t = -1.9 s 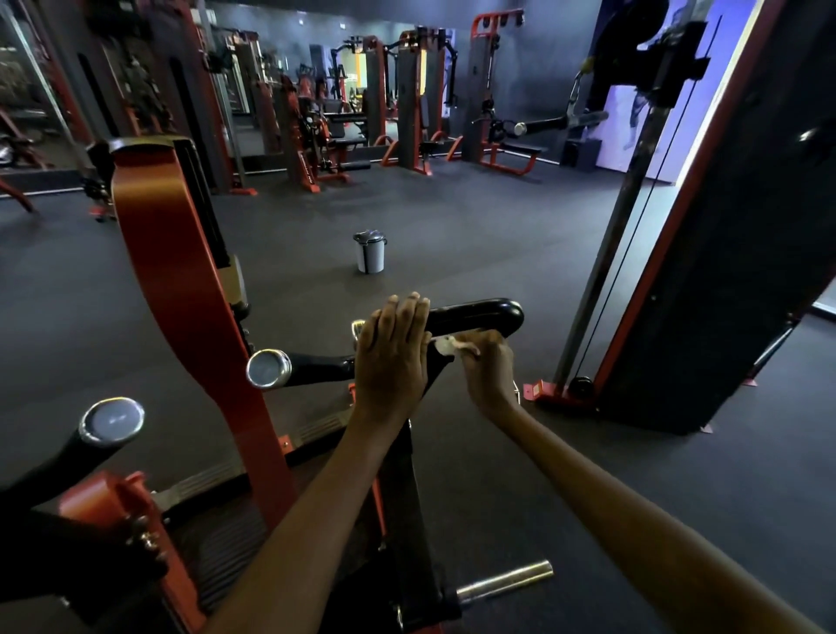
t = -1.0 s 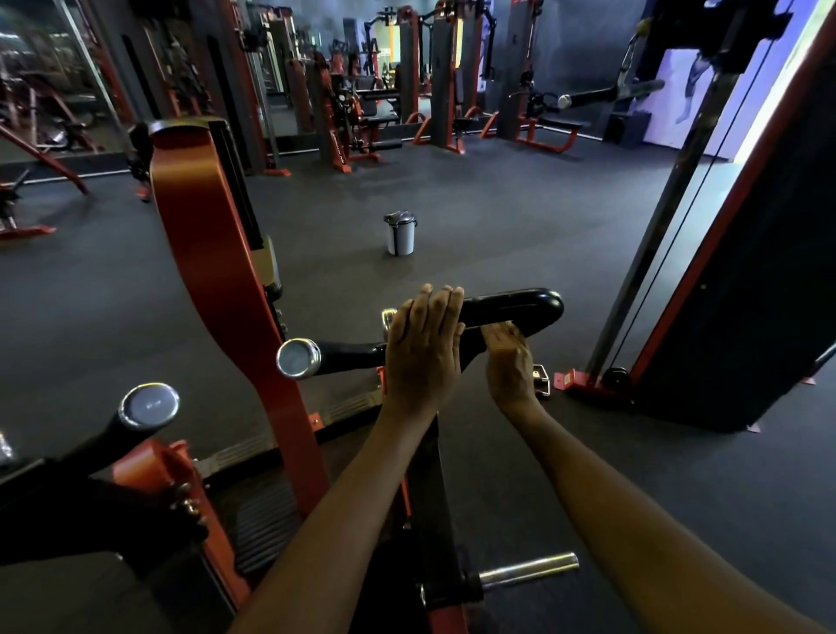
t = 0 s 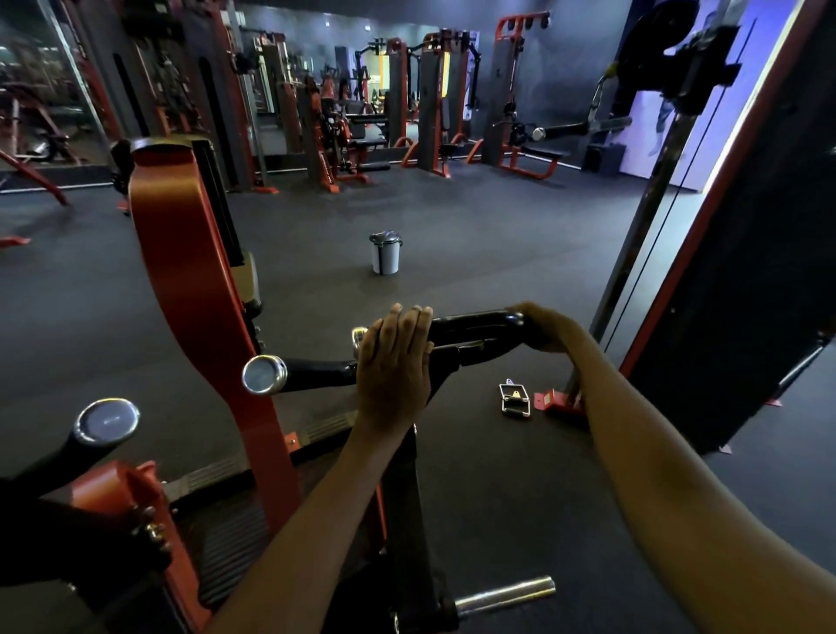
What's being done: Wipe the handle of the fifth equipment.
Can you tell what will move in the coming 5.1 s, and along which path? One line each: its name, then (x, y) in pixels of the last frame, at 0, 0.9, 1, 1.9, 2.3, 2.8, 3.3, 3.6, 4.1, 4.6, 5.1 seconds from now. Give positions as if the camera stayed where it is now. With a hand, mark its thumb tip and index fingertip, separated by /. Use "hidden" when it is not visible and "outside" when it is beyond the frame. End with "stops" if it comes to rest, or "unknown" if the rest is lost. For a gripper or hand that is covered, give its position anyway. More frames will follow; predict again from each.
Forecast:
small crumpled white wipe: (519, 315) (519, 317) (512, 307) (454, 318) (450, 311) (518, 308) (497, 345) (485, 365) (580, 334) (679, 304) (662, 304)
left hand: (421, 339)/(419, 307) (423, 337)/(417, 307) (427, 334)/(417, 306) (432, 342)/(411, 309) (433, 338)/(409, 309) (437, 338)/(410, 312) (433, 342)/(410, 307) (435, 344)/(413, 309) (500, 303)/(480, 276) (632, 299)/(615, 279) (631, 304)/(613, 290)
right hand: (503, 320)/(500, 326) (527, 317)/(508, 306) (534, 332)/(512, 311) (468, 343)/(451, 326) (464, 336)/(452, 330) (532, 329)/(517, 307) (496, 362)/(489, 356) (493, 368)/(487, 362) (582, 342)/(587, 339) (677, 308)/(688, 305) (667, 302)/(665, 298)

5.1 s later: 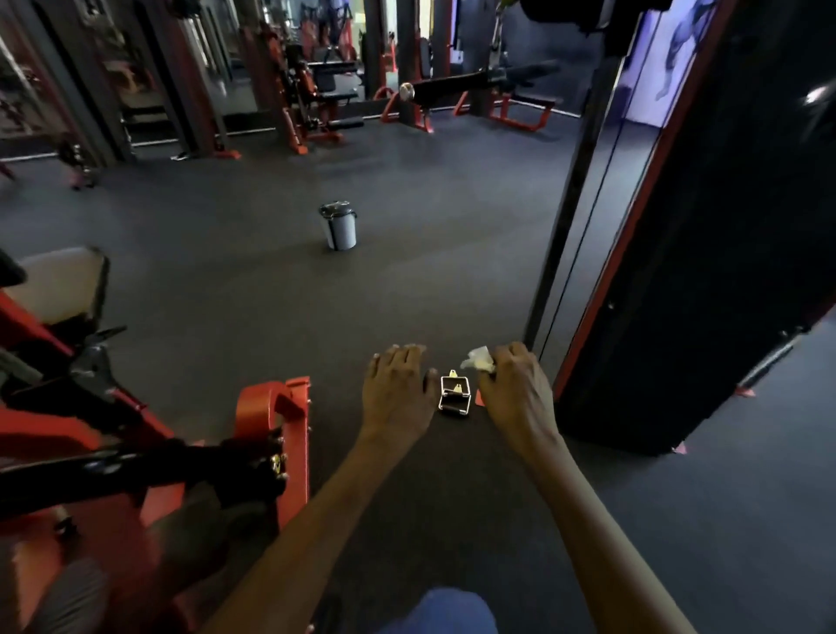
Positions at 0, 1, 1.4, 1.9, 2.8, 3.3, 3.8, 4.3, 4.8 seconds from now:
small crumpled white wipe: (478, 359) (255, 241) (109, 239) outside outside outside outside outside outside
left hand: (432, 361)/(421, 335) (233, 256)/(214, 257) (72, 256)/(38, 267) outside outside outside stops
right hand: (481, 358)/(486, 350) (253, 236)/(256, 239) (120, 243)/(101, 242) outside outside outside outside outside outside

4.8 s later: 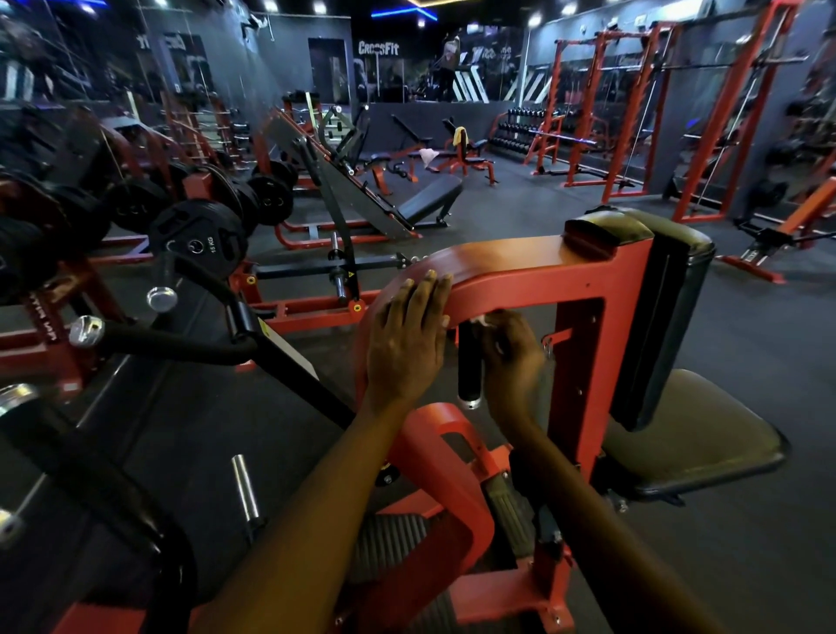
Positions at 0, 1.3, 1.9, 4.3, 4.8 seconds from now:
small crumpled white wipe: (482, 320) (486, 364) hidden (491, 380) (453, 370)
right hand: (484, 340)/(481, 333) (486, 372)/(473, 366) (500, 291)/(490, 290) (496, 391)/(492, 383) (469, 336)/(469, 332)

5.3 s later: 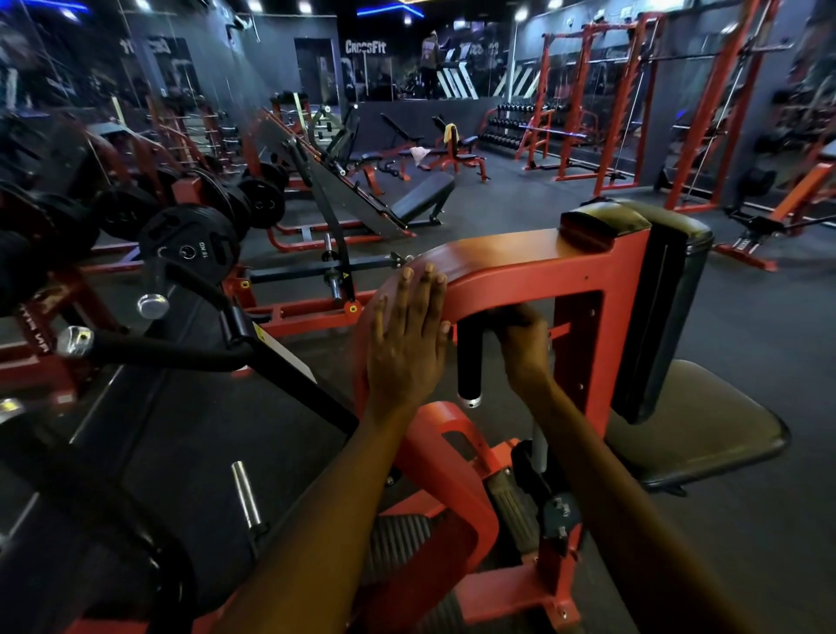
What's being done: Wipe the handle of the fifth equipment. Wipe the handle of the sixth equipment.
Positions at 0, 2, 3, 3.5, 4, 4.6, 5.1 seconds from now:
small crumpled white wipe: hidden hidden (491, 384) (751, 494) outside outside outside
left hand: (444, 319)/(434, 272) (436, 319)/(426, 274) (439, 318)/(427, 273) (646, 479)/(631, 453) outside outside outside

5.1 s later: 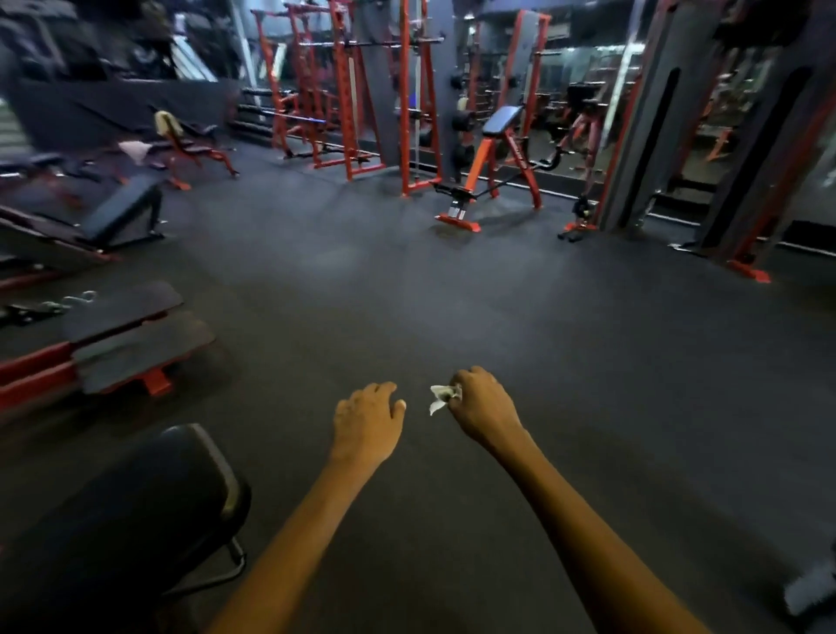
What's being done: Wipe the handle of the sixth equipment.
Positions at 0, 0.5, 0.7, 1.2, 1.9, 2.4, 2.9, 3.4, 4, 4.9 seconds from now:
small crumpled white wipe: (444, 397) (351, 271) (308, 252) (209, 238) outside outside outside outside hidden hidden
left hand: (400, 390)/(391, 371) (327, 280)/(313, 275) (283, 263)/(271, 262) (186, 241)/(172, 242) outside outside outside outside unknown
right hand: (453, 382)/(456, 384) (356, 265)/(359, 267) (312, 246)/(313, 249) (207, 231)/(203, 231) outside outside outside outside unknown

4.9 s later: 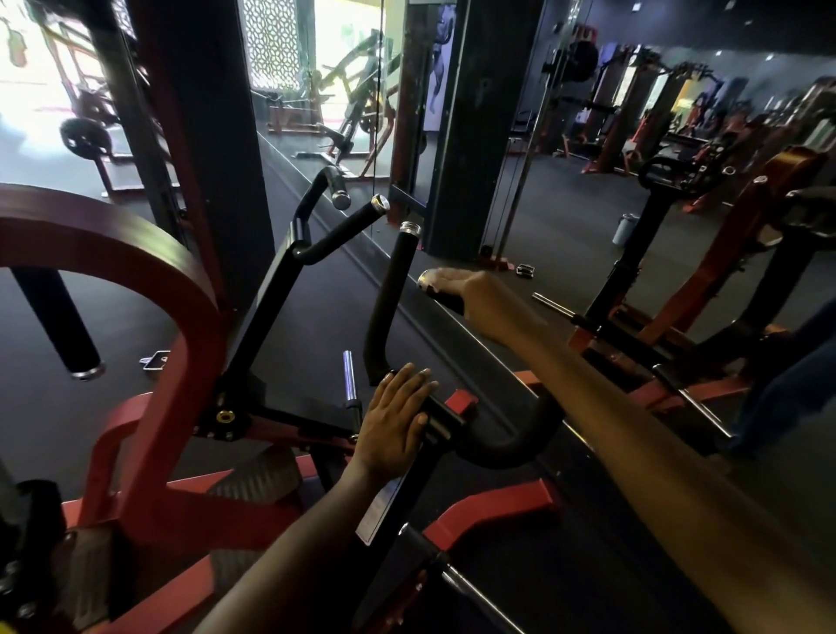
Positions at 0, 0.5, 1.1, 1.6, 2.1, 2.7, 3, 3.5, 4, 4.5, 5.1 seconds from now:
small crumpled white wipe: (428, 278) (452, 284) (489, 337) (506, 335) (522, 326) (538, 384) (546, 346) (568, 367) (519, 424) (517, 432) (497, 417)
right hand: (460, 300)/(438, 278) (468, 298)/(454, 307) (528, 348)/(505, 351) (558, 371)/(511, 331) (576, 390)/(541, 337) (573, 428)/(535, 389) (564, 385)/(560, 348) (561, 429)/(557, 403) (520, 455)/(509, 435) (519, 465)/(499, 440) (496, 448)/(494, 423)

